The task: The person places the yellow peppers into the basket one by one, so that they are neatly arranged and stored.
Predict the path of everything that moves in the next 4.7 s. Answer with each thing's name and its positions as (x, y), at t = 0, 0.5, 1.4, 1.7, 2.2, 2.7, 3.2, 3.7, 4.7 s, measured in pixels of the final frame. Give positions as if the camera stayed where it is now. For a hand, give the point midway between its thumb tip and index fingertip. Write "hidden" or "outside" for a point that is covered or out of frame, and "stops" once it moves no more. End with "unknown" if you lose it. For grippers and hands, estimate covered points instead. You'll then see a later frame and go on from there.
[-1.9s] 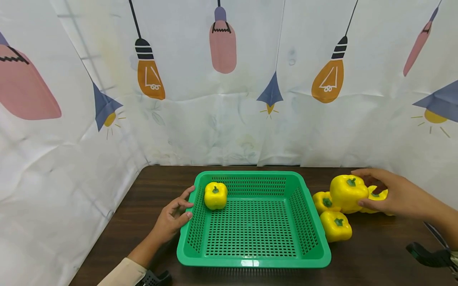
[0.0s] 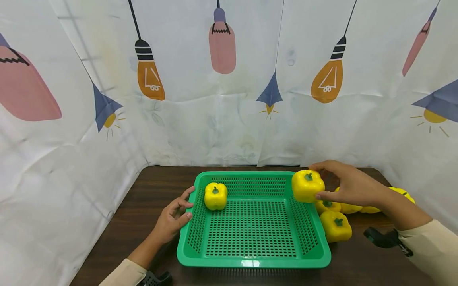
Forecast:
yellow bell pepper: (308, 186) (298, 186) (282, 188) (277, 188) (270, 188) (263, 189) (256, 192) (249, 196) (239, 203)
right hand: (307, 183) (298, 184) (281, 185) (275, 187) (268, 187) (260, 188) (253, 190) (246, 195) (235, 201)

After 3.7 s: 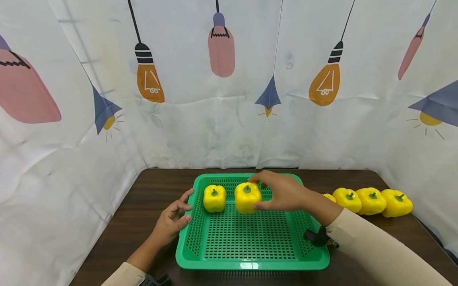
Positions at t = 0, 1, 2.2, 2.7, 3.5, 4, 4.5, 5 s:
yellow bell pepper: (248, 198) (238, 205) (227, 212) (222, 214) (217, 216) (214, 217) stops
right hand: (245, 197) (234, 203) (222, 211) (217, 213) (212, 216) (208, 217) stops

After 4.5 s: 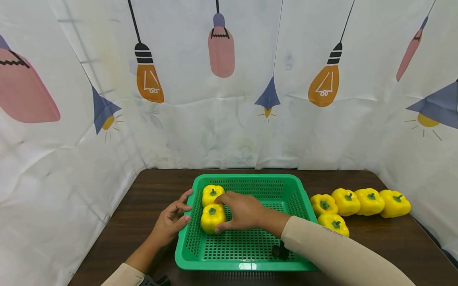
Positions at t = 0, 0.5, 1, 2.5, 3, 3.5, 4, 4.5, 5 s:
right hand: (207, 219) (208, 220) (214, 214) (252, 195) (268, 193) (287, 195) (304, 197) (321, 203) (332, 217)

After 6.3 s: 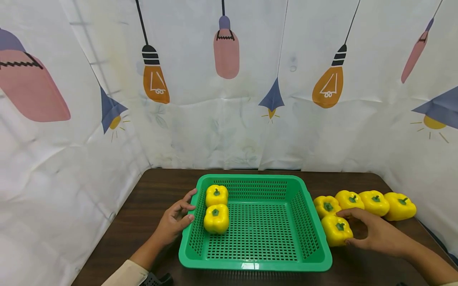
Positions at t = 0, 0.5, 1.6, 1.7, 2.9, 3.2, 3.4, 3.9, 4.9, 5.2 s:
yellow bell pepper: (337, 230) (340, 226) (341, 204) (338, 203) (313, 203) (306, 204) (302, 206) (293, 209) (275, 218) (270, 222)
right hand: (338, 232) (342, 226) (343, 205) (341, 204) (314, 203) (306, 204) (302, 206) (292, 209) (275, 220) (268, 224)

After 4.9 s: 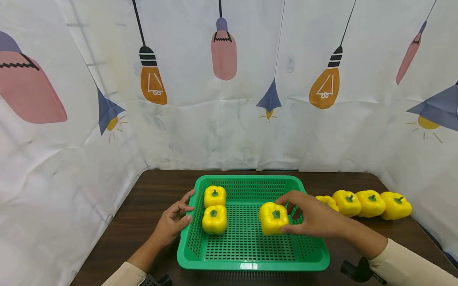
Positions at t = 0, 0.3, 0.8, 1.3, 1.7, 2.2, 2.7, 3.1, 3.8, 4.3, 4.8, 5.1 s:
yellow bell pepper: (273, 218) (268, 222) (259, 228) (252, 233) (247, 237) (239, 242) (231, 243) (224, 243) (215, 243) (213, 244) stops
right hand: (273, 220) (266, 224) (257, 230) (249, 235) (244, 239) (236, 244) (226, 245) (219, 245) (211, 245) (207, 246) stops

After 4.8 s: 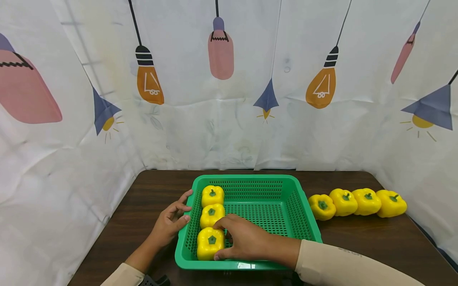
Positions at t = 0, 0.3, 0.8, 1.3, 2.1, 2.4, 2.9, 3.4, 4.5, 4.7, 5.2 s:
right hand: (206, 247) (206, 248) (209, 244) (228, 238) (256, 228) (266, 224) (289, 213) (319, 197) (352, 188) (358, 188) (369, 188)

